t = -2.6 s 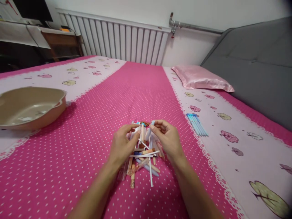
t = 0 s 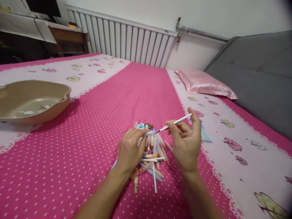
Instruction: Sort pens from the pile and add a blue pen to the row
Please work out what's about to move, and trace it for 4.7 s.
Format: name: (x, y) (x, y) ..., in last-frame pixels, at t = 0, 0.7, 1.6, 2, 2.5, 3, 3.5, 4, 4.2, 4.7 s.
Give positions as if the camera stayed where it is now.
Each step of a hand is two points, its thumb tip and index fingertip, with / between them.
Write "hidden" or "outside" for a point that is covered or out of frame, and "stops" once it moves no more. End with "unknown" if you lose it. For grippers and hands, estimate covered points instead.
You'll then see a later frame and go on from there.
light blue pen: (147, 134) (147, 136) (140, 130) (139, 129) (140, 129) (147, 137) (149, 138) (151, 135) stops
white pen refill: (174, 123) (172, 123) (145, 121) (143, 120) (144, 120) (154, 128) (158, 128) hidden hidden hidden
blue upper pen barrel: hidden hidden hidden hidden (159, 127) (165, 123) (165, 121) (160, 123) stops
left hand: (145, 137)/(150, 132) (148, 138)/(153, 133) (144, 132)/(147, 129) (144, 131)/(146, 133) (144, 131)/(147, 129) (150, 138)/(153, 138) (151, 140)/(153, 141) stops
right hand: (173, 122)/(189, 107) (170, 124)/(186, 107) (161, 128)/(159, 120) (156, 133)/(150, 132) (164, 125)/(160, 121) (165, 123)/(170, 119) (163, 124)/(171, 113) (158, 127)/(166, 113) (157, 127)/(163, 115) (155, 128)/(157, 117)

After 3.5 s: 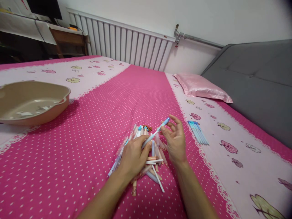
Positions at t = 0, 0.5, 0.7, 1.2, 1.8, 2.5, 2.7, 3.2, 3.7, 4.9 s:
blue upper pen barrel: (164, 123) (159, 125) (160, 125) (159, 126) stops
left hand: (150, 142)/(152, 143) (150, 141)/(152, 141) (150, 141)/(152, 142) (149, 140)/(152, 143) (152, 139)/(154, 152) (157, 143)/(157, 148) (157, 143)/(158, 146) (154, 141)/(161, 146) stops
right hand: (162, 126)/(169, 116) (157, 129)/(165, 116) (156, 130)/(162, 118) (154, 130)/(156, 120) (156, 130)/(154, 120) (154, 133)/(154, 127) (153, 133)/(153, 127) (155, 133)/(152, 124) stops

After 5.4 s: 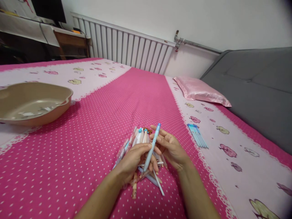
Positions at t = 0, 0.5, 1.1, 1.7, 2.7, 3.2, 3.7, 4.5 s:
light blue pen: (152, 147) (154, 148) (153, 147) (154, 148) (154, 148) (155, 146) (153, 141) (133, 128)
blue upper pen barrel: (157, 130) (158, 131) (156, 130) (158, 131) (158, 131) (158, 130) (157, 130) (134, 120)
left hand: (152, 144)/(162, 151) (156, 146)/(162, 153) (154, 145)/(160, 152) (155, 145)/(162, 153) (155, 145)/(162, 155) (158, 147)/(160, 154) (156, 149)/(155, 153) (136, 133)/(138, 139)

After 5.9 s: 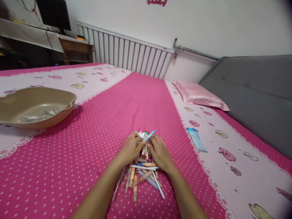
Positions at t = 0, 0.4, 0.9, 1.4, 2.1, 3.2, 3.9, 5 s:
light blue pen: (146, 139) (147, 140) (148, 141) (148, 141) (150, 141) (150, 139) (153, 139) (154, 140)
blue upper pen barrel: (152, 134) (154, 135) (155, 137) (154, 136) (156, 137) (157, 133) (160, 135) (161, 134)
turquoise pen topper: (145, 135) (145, 135) (145, 135) (145, 135) (145, 135) hidden (168, 129) (166, 128)
left hand: (145, 141)/(144, 148) (146, 141)/(145, 148) (147, 143)/(147, 147) (146, 143)/(145, 149) (148, 144)/(149, 147) (150, 143)/(152, 148) (149, 145)/(152, 146) (150, 146)/(152, 148)
right hand: (149, 144)/(146, 139) (147, 144)/(145, 140) (148, 144)/(144, 138) (149, 144)/(144, 140) (150, 144)/(144, 136) (151, 143)/(146, 139) (166, 132)/(170, 128) (167, 131)/(167, 128)

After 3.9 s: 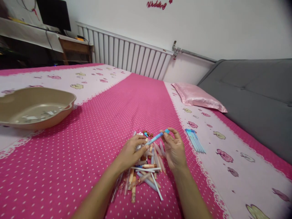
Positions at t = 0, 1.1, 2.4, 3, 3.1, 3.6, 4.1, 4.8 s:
light blue pen: (152, 141) (153, 141) (147, 132) (149, 139) (149, 138) (134, 128) stops
blue upper pen barrel: (159, 136) (160, 135) (152, 124) (158, 135) (158, 134) (138, 121) stops
turquoise pen topper: (167, 131) (165, 130) (155, 119) (165, 131) (167, 130) (156, 138) (153, 141) (153, 141)
left hand: (148, 146)/(151, 147) (149, 147)/(151, 149) (145, 139)/(150, 137) (146, 143)/(148, 140) (144, 142)/(146, 139) (134, 133)/(134, 133) unknown
right hand: (165, 133)/(169, 129) (166, 132)/(166, 129) (152, 138)/(153, 133) (164, 132)/(162, 130) (166, 132)/(164, 130) (154, 139)/(154, 136) (148, 159)/(142, 161) (141, 171)/(135, 169)

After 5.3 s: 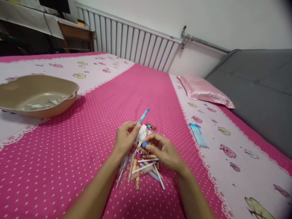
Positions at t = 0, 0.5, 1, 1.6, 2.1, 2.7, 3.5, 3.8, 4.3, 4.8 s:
light blue pen: (141, 119) (152, 129) (156, 130) (157, 123) (154, 120) (203, 120) (211, 135) (207, 134) (206, 134) (214, 140)
blue upper pen barrel: (146, 113) (160, 125) (165, 126) (164, 114) (159, 110) (209, 109) (210, 127) (205, 126) (204, 126) (211, 132)
dark blue pen topper: (145, 144) (173, 124) (171, 123) (168, 107) (163, 102) (206, 104) (207, 124) (203, 123) (202, 123) (210, 129)
left hand: (141, 125)/(142, 125) (148, 133)/(150, 132) (150, 135)/(153, 134) (155, 130)/(158, 128) (153, 128)/(157, 125) (141, 124)/(139, 123) (138, 124)/(137, 123) (138, 124)/(136, 123) (138, 124)/(137, 123) (136, 123)/(134, 121)
right hand: (147, 145)/(144, 143) (172, 125)/(173, 120) (170, 125)/(171, 121) (152, 135)/(153, 130) (149, 138)/(149, 134) (193, 132)/(193, 131) (210, 139)/(210, 141) (207, 139)/(209, 138) (207, 138)/(208, 137) unknown

